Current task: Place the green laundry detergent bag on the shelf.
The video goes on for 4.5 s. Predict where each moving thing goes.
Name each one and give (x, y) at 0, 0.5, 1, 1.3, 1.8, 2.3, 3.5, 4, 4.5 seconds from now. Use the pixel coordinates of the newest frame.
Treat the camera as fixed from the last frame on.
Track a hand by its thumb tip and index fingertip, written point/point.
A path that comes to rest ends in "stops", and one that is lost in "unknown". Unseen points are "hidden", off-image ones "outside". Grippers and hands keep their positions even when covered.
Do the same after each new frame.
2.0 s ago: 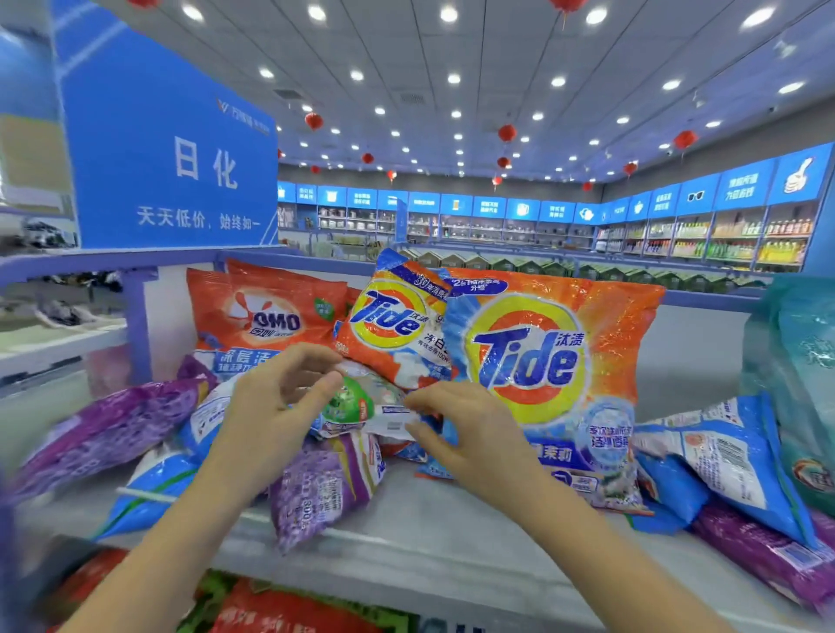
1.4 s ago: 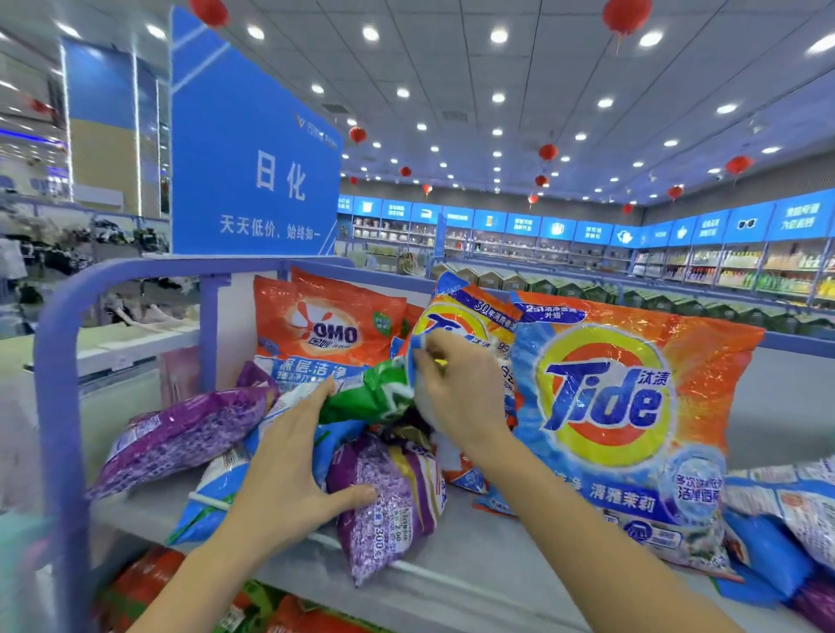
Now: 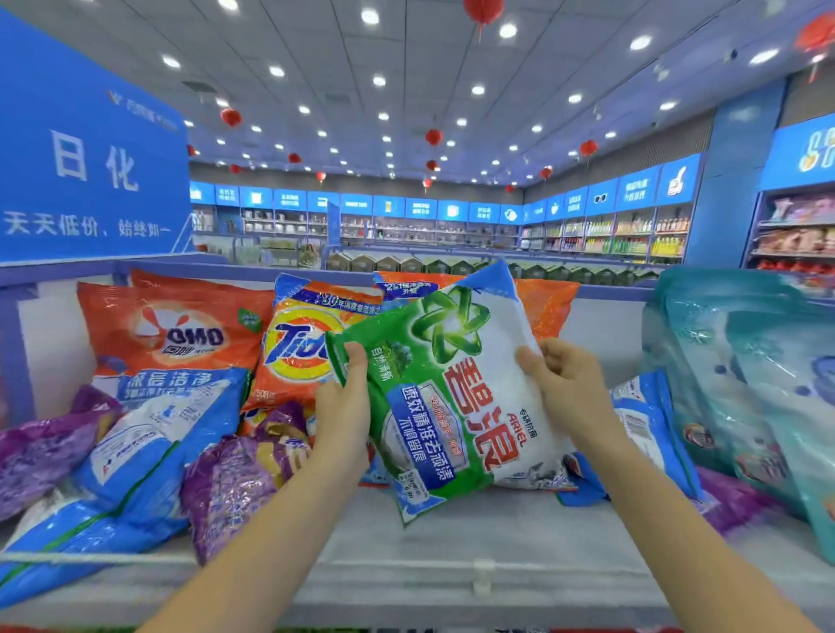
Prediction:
green and white Ariel detergent bag: (450, 392) (490, 439) (482, 440) (478, 446) (480, 434) outside outside outside outside
left hand: (356, 340)/(373, 371) (434, 447)/(406, 401) (429, 380)/(427, 387) (417, 381)/(420, 387) (421, 367)/(424, 375) (741, 406)/(730, 411) outside outside outside
right hand: (519, 349)/(516, 364) (470, 369)/(482, 355) (559, 377)/(552, 366) (557, 381)/(541, 390) (531, 483)/(525, 450) outside outside outside outside

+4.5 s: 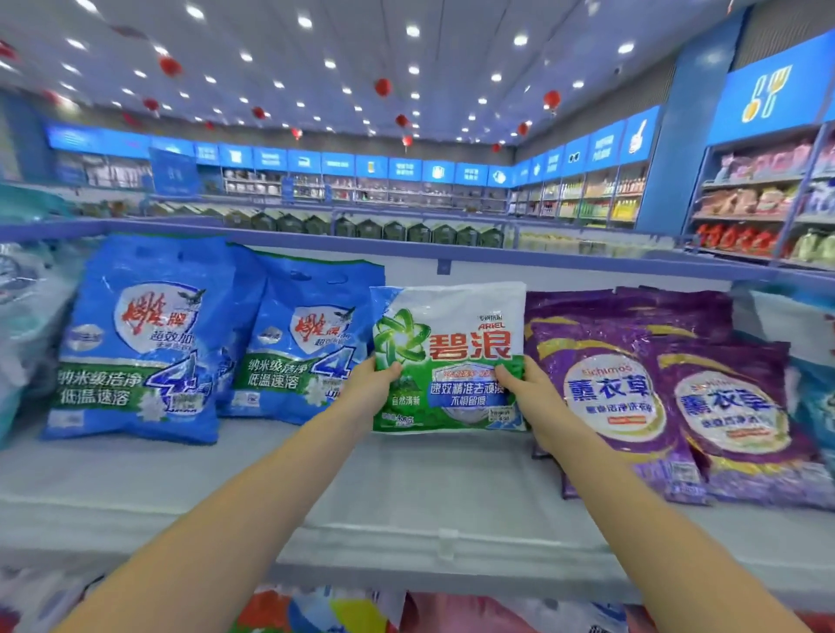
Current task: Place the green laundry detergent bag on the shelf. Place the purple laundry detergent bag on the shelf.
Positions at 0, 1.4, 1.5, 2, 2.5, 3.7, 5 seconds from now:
left hand: (400, 361)/(402, 359) (201, 439)/(204, 425) (44, 522)/(61, 511) unknown
right hand: (493, 366)/(493, 357) (486, 392)/(463, 410) (444, 445)/(412, 443) outside unknown

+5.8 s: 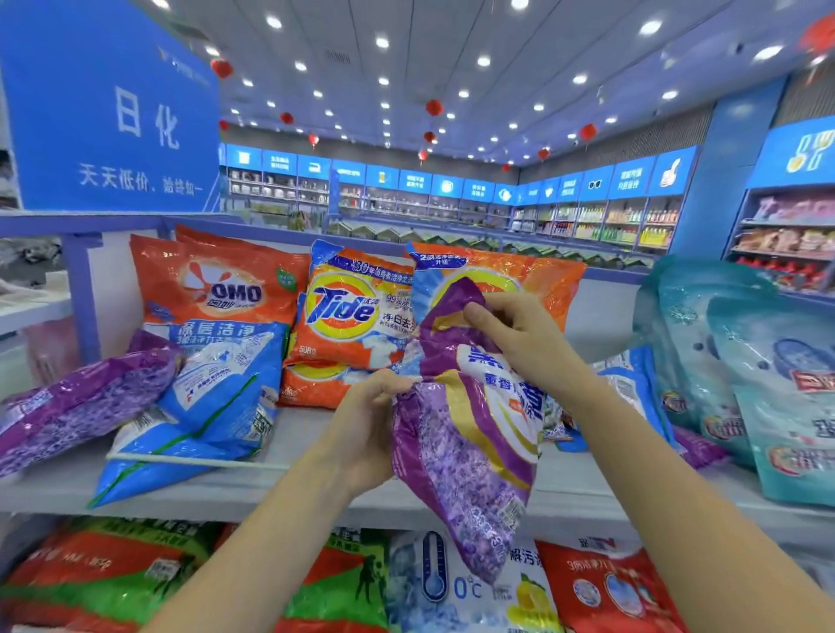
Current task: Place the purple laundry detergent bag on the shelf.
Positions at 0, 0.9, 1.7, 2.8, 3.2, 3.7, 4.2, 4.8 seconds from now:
purple lavender detergent bag: (470, 424) (482, 358) (494, 363) outside outside outside outside outside
left hand: (427, 403)/(459, 391) (370, 403)/(382, 385) (478, 413)/(464, 411) (799, 598)/(788, 583) outside outside outside outside
right hand: (465, 303)/(457, 328) (516, 245)/(541, 282) (537, 219)/(560, 257) outside outside outside outside outside

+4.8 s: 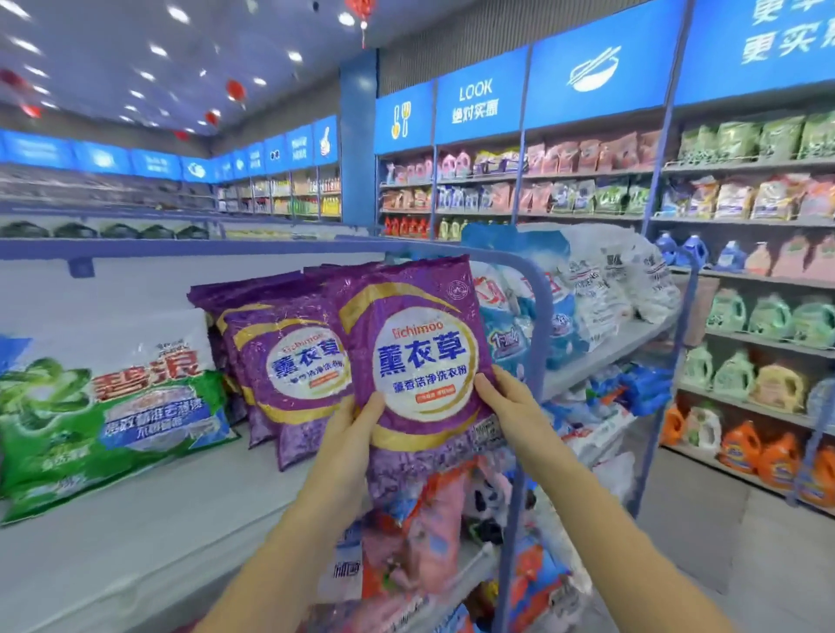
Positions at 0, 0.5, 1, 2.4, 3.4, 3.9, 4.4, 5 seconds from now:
purple lavender detergent bag: (420, 372) (401, 341) (402, 346) (426, 344) hidden hidden hidden hidden
left hand: (382, 389)/(385, 377) (382, 354)/(378, 350) (383, 361)/(375, 361) (271, 485)/(263, 476) unknown
right hand: (473, 376)/(456, 367) (438, 333)/(433, 313) (433, 340)/(438, 309) (419, 359)/(406, 343) unknown

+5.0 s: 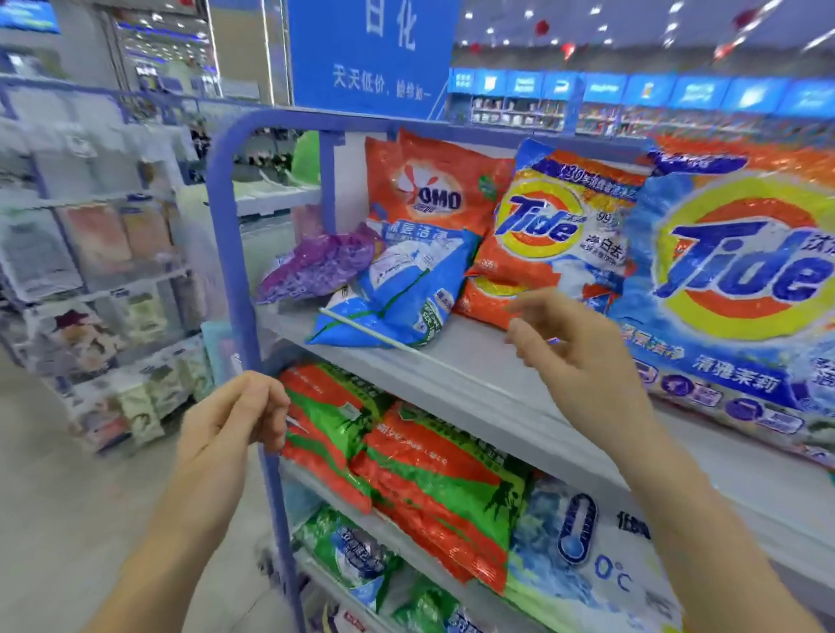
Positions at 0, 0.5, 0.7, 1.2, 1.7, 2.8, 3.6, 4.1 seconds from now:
purple lavender detergent bag: (317, 266) (323, 262) (318, 266) (379, 217) (585, 212) (704, 309) outside outside
left hand: (270, 380)/(293, 405) (300, 277)/(294, 263) (289, 287)/(284, 273) (263, 215)/(362, 252) (546, 293)/(491, 240) outside (790, 341)/(779, 320) outside
right hand: (502, 321)/(501, 317) (338, 261)/(333, 217) (340, 233)/(352, 220) (417, 146)/(412, 143) outside/(629, 28) (827, 249)/outside outside outside

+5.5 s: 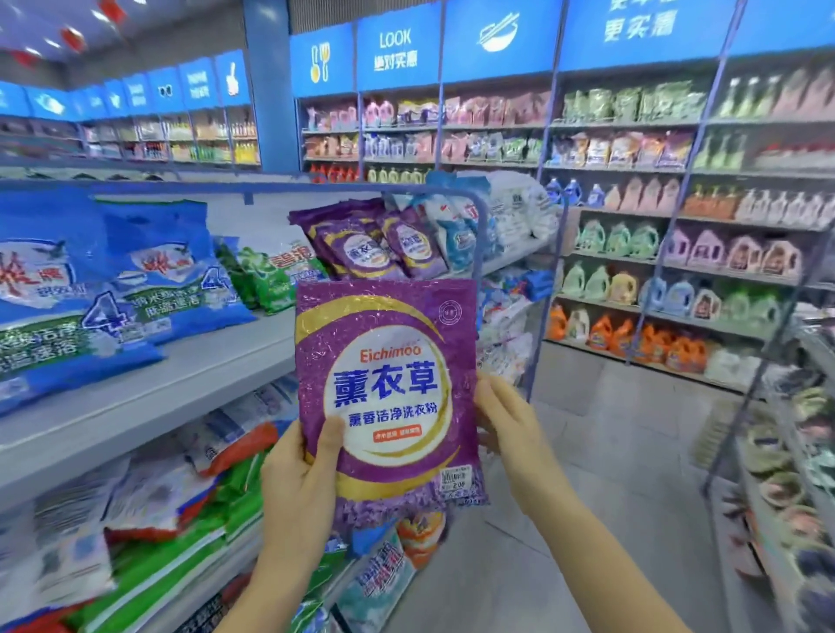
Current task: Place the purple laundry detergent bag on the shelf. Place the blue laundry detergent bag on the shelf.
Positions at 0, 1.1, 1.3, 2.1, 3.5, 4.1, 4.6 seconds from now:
purple lavender detergent bag: (389, 398) (384, 240) (381, 256) (381, 259) hidden hidden hidden
left hand: (335, 419)/(348, 412) (378, 248)/(364, 246) (374, 268)/(366, 263) (373, 268)/(354, 269) unknown
right hand: (470, 383)/(450, 383) (404, 249)/(400, 244) (403, 263)/(399, 248) (399, 262)/(395, 245) outside unknown

